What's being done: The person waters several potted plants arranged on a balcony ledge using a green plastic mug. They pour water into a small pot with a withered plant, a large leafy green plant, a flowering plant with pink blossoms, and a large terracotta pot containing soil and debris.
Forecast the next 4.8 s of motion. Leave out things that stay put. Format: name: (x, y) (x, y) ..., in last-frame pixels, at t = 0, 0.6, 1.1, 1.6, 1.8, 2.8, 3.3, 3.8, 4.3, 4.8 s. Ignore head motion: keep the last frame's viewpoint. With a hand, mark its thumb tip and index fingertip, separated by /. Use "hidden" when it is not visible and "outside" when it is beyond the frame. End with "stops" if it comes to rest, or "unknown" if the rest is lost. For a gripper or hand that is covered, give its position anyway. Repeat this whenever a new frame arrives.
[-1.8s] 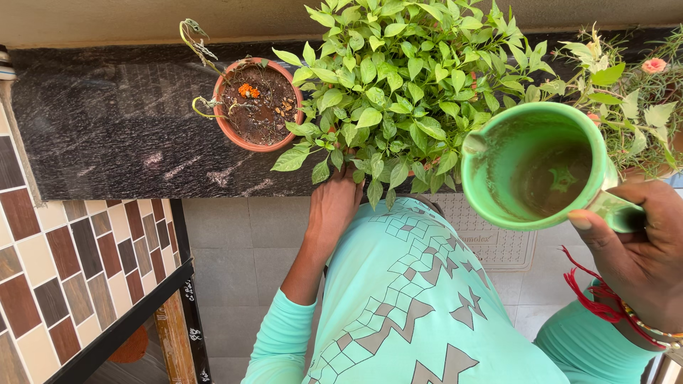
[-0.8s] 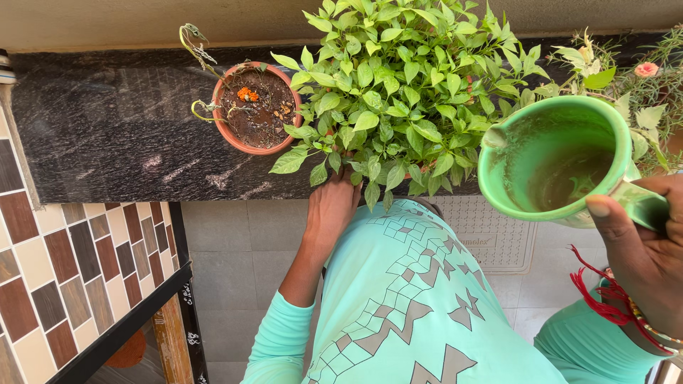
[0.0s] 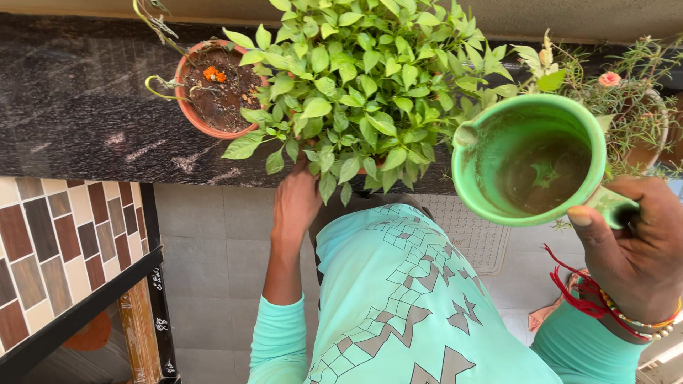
green plastic mug: (531, 160) (510, 167) (515, 170) (511, 129) (512, 129) (603, 219) outside (679, 275) outside outside
left hand: (325, 175)/(317, 161) (322, 179)/(315, 166) (317, 180)/(311, 162) (320, 175)/(310, 159) (320, 174)/(312, 153) (316, 175)/(310, 161) (336, 196)/(321, 174) (488, 238)/(474, 228) (534, 227)/(524, 224) (537, 229)/(529, 217)
right hand: (572, 213)/(602, 207) (521, 206)/(558, 209) (551, 208)/(573, 222) (543, 152)/(568, 173) (550, 157)/(566, 169) (656, 296)/(633, 265) outside outside outside outside

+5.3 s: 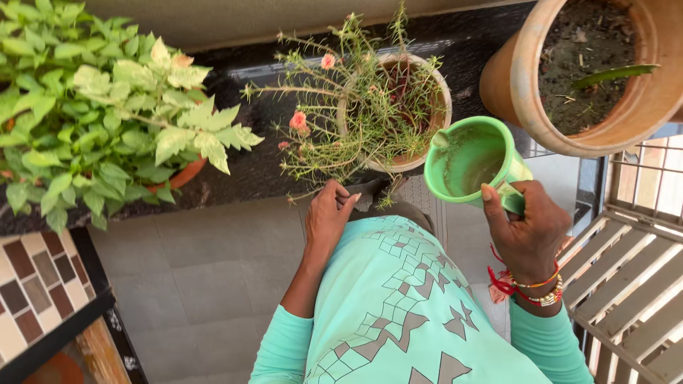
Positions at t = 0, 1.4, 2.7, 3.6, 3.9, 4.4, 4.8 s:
green plastic mug: (476, 162) (502, 146) (505, 153) (509, 147) (505, 148) (512, 145) (507, 142)
left hand: (358, 196)/(343, 196) (387, 184)/(386, 178) (390, 194)/(386, 162) stops
right hand: (483, 188)/(506, 197) (509, 168)/(531, 174) (526, 167)/(547, 177) (528, 154)/(551, 171) (523, 151)/(545, 167) (533, 152)/(553, 169) (521, 153)/(547, 166)

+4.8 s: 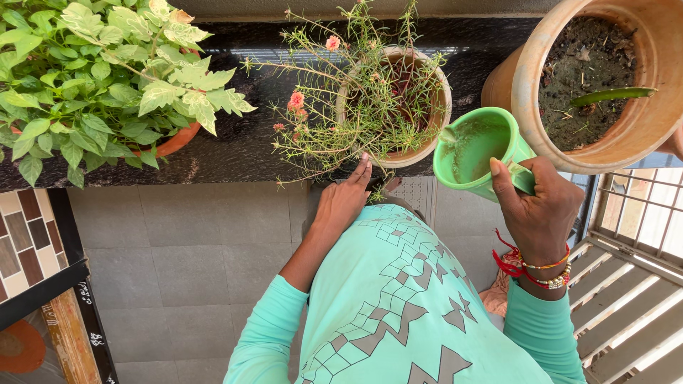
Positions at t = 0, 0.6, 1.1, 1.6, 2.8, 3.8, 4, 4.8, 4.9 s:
green plastic mug: (481, 153) (482, 155) (479, 155) (473, 151) (481, 152) (497, 139) (501, 144) (489, 148) (489, 152)
right hand: (493, 164)/(517, 181) (499, 166)/(518, 184) (494, 163)/(515, 178) (489, 163)/(511, 176) (498, 163)/(518, 180) (529, 154)/(542, 173) (530, 159)/(544, 178) (515, 165)/(530, 182) (511, 169)/(528, 185)

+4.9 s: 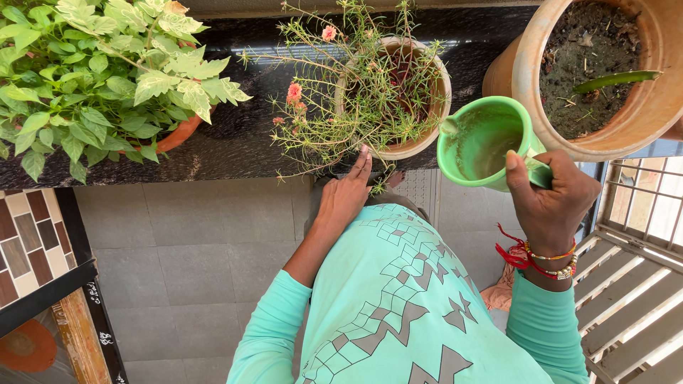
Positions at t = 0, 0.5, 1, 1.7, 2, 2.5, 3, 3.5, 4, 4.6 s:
green plastic mug: (489, 143) (485, 137) (481, 143) (473, 137) (482, 143) (468, 133) (486, 139) (469, 135) (483, 136) (478, 138)
right hand: (510, 160)/(529, 175) (479, 164)/(507, 171) (500, 158)/(521, 173) (488, 158)/(512, 171) (492, 161)/(516, 174) (481, 155)/(506, 166) (486, 162)/(511, 168) (485, 152)/(509, 163) (478, 160)/(504, 166) (491, 159)/(515, 169)

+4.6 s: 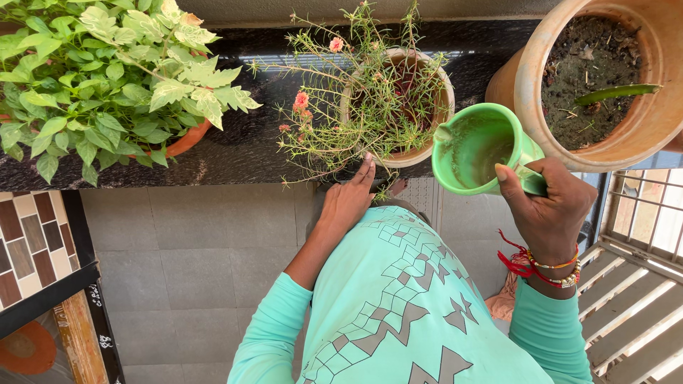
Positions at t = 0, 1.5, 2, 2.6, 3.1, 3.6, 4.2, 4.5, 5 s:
right hand: (498, 169)/(521, 178) (465, 175)/(496, 176) (492, 169)/(517, 175) (485, 169)/(505, 173) (486, 171)/(514, 179) (501, 166)/(522, 178) (478, 166)/(504, 167) (492, 164)/(515, 171) (478, 166)/(509, 169)

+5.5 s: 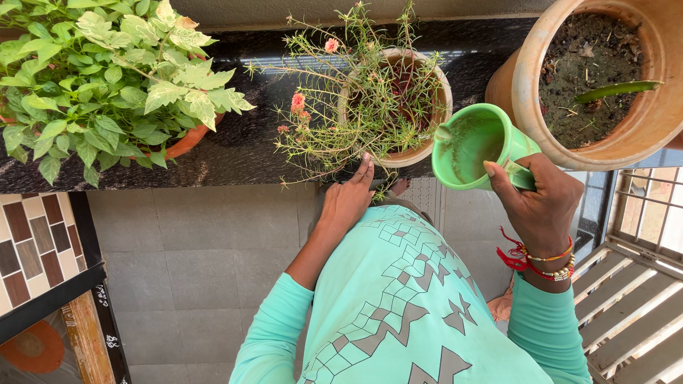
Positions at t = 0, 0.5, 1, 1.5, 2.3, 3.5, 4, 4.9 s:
green plastic mug: (483, 146) (485, 139) (486, 148) (479, 137) (482, 143) (488, 178) (460, 151) (466, 139)
left hand: (371, 194)/(369, 162) (371, 194)/(369, 162) (371, 195)/(368, 163) (371, 195)/(369, 162) (373, 193)/(368, 163) (373, 193)/(358, 161) (372, 193)/(357, 163) (355, 192)/(354, 163)
right hand: (487, 166)/(511, 170) (476, 165)/(504, 169) (493, 166)/(515, 174) (483, 159)/(507, 165) (476, 168)/(501, 169) (493, 197)/(510, 195) (454, 173)/(476, 168) (448, 162)/(477, 165)

